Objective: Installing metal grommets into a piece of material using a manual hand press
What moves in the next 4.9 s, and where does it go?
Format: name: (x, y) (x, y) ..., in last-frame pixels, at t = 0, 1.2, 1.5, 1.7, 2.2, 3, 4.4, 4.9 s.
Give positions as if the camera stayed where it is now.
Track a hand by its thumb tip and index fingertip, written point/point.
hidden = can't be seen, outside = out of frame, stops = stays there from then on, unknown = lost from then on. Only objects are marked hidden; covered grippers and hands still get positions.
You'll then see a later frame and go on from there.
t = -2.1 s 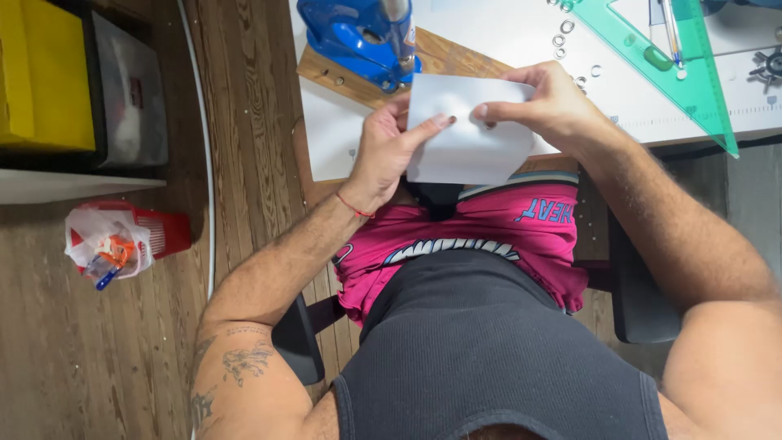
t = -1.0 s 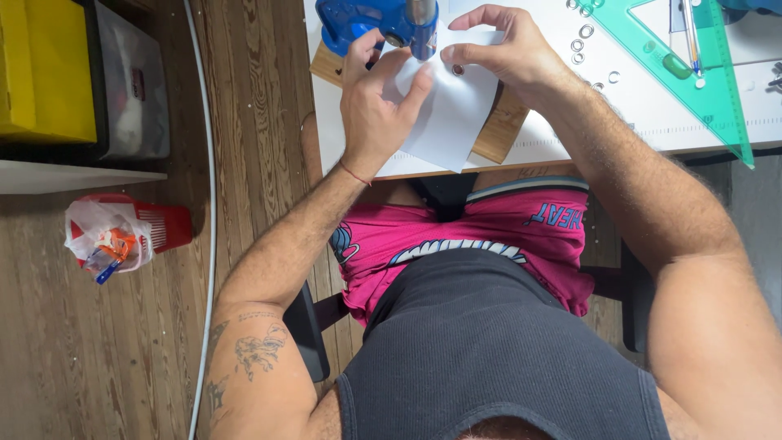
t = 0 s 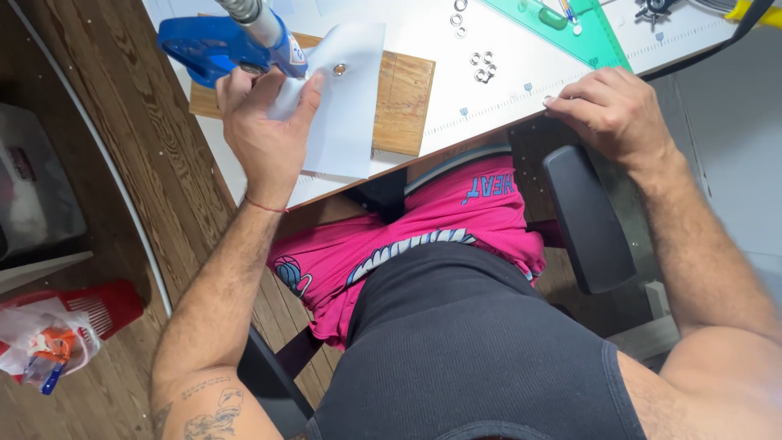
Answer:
white sheet with metal grommets: (338, 104) (339, 109) (335, 117) (335, 115) (334, 121) (335, 127) (345, 119) (345, 117)
small metal washer: (549, 101) (386, 168) (330, 96) (336, 145) (336, 93) hidden hidden hidden
left hand: (318, 78)/(288, 95) (318, 79)/(293, 80) (317, 80)/(295, 79) (315, 82)/(290, 81) (317, 81)/(293, 79) (319, 82)/(293, 72) (327, 110)/(312, 80) (322, 112)/(308, 84)
right hand: (546, 110)/(549, 104) (387, 167)/(396, 181) (336, 103)/(336, 102) (349, 144)/(337, 144) (345, 100)/(351, 101) (320, 77)/(342, 69) unknown

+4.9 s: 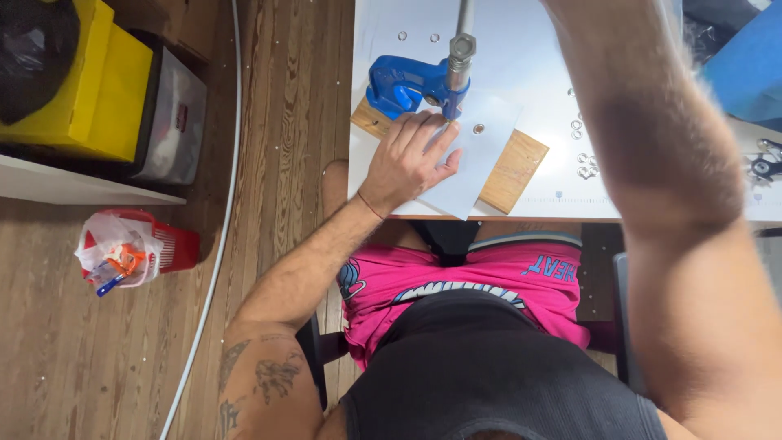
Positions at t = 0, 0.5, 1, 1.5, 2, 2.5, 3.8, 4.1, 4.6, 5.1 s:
white sheet with metal grommets: (474, 156) (449, 152) (449, 152) (462, 153) (450, 205) (350, 210) (55, 343) (41, 375) (296, 220) (294, 253)
left hand: (458, 147)/(459, 124) (410, 31)/(407, 89) (410, 49)/(394, 88) (430, 154)/(416, 131) (446, 205)/(451, 189) (349, 253)/(354, 261) (82, 295)/(141, 306) (52, 295)/(127, 299) (309, 212)/(262, 172) (301, 232)/(262, 183)

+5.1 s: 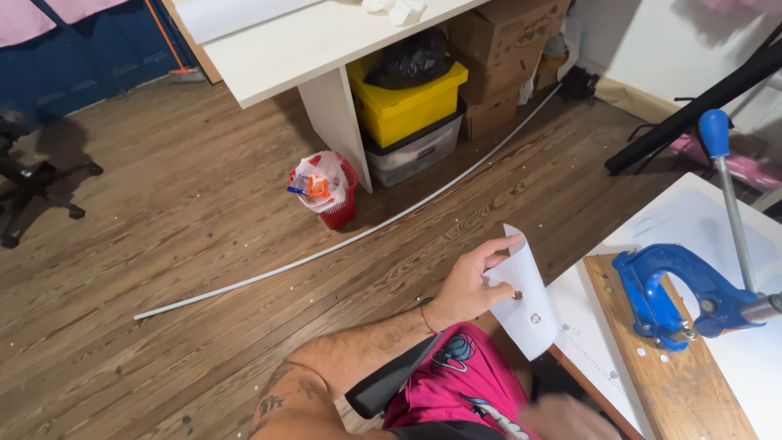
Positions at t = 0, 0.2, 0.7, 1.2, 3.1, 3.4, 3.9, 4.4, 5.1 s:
white sheet with metal grommets: (523, 297) (511, 308) (543, 383) hidden hidden hidden hidden hidden hidden
plain white sheet: hidden hidden hidden hidden hidden (549, 250) (616, 368) (650, 363) (653, 368)
left hand: (510, 290)/(523, 241) (513, 300)/(522, 270) (507, 334)/(532, 335) unknown
right hand: (484, 386)/(487, 391) (469, 391)/(436, 371) (561, 395)/(560, 381) outside (695, 423)/(695, 399) (603, 357)/(593, 328) (643, 391)/(643, 397) (689, 341)/(676, 349) (688, 344)/(679, 354)

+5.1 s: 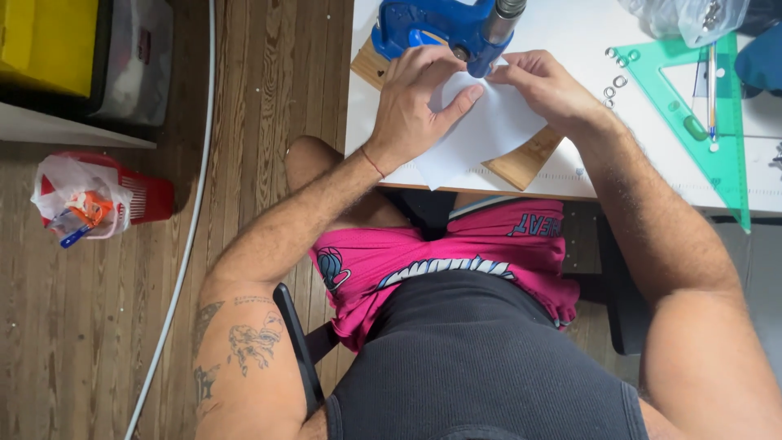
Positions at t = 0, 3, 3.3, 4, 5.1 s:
plain white sheet: (477, 128) (443, 128) (362, 174) (402, 217) (484, 133)
left hand: (477, 90)/(463, 72) (422, 112)/(414, 84) (347, 157)/(352, 142) (370, 225)/(355, 230) (447, 98)/(437, 115)

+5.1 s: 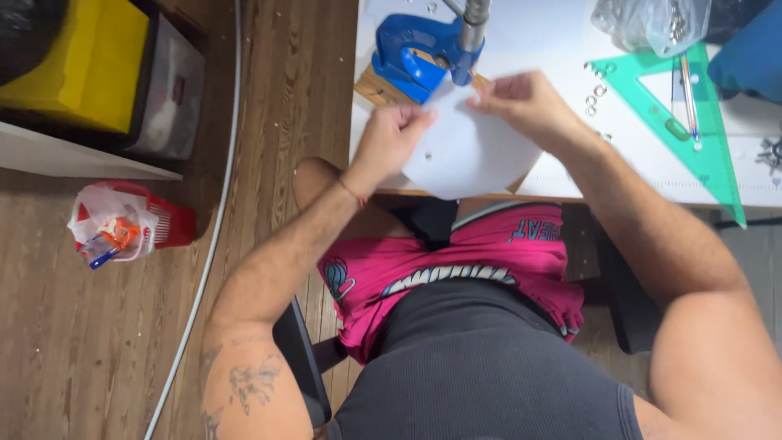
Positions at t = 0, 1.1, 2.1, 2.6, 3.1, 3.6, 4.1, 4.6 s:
plain white sheet: (470, 144) (481, 134) (479, 130) (486, 124) (478, 128) (483, 119) (478, 124) (467, 156)
blue hand press with lever: (425, 49) (425, 49) (425, 49) (425, 46) (425, 42) (429, 33) (434, 41) (439, 48)
left hand: (436, 115)/(427, 130) (471, 104)/(454, 87) (471, 99)/(458, 87) (478, 96)/(463, 88) (468, 96)/(456, 92) (473, 91)/(445, 104) (447, 123)/(428, 73) (445, 165)/(444, 97)
right hand: (467, 106)/(474, 110) (476, 72)/(481, 68) unknown

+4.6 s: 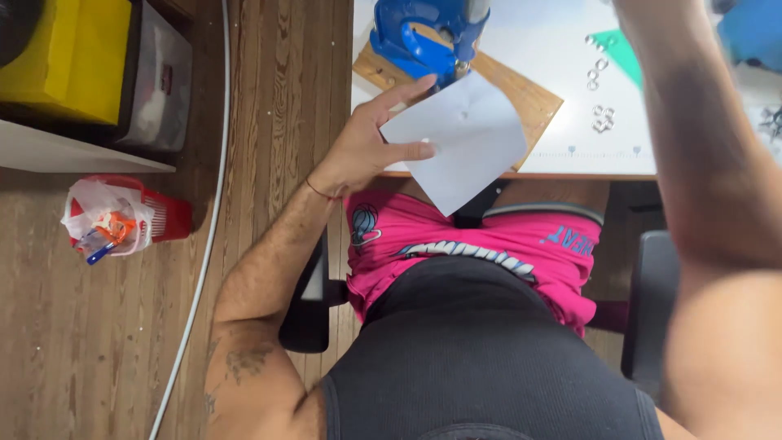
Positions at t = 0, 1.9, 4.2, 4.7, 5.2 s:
plain white sheet: (458, 141) (492, 144) hidden (725, 161) (661, 124)
blue hand press with lever: (428, 31) hidden (421, 55) stops
right hand: outside (552, 130)/(555, 117) unknown

